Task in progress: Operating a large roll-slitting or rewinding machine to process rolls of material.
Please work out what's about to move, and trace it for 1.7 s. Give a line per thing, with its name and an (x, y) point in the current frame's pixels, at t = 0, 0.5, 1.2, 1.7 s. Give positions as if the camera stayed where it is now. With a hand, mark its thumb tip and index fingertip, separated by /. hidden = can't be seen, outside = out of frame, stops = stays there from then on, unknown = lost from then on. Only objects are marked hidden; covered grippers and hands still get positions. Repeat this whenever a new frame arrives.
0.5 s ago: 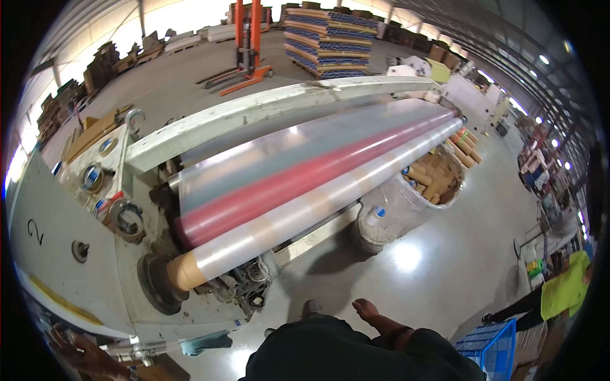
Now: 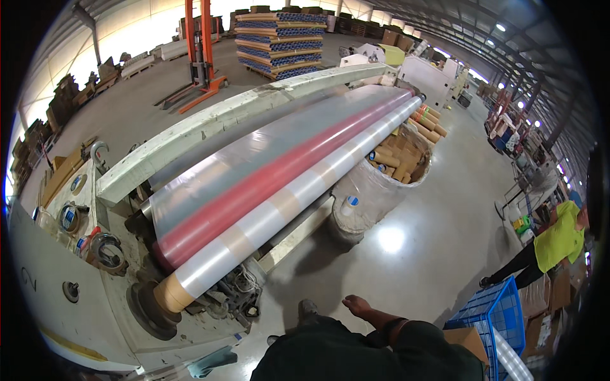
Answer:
right hand: (344, 301)/(346, 300) (355, 318)/(358, 316) (372, 323)/(371, 325) (368, 332)/(366, 333)

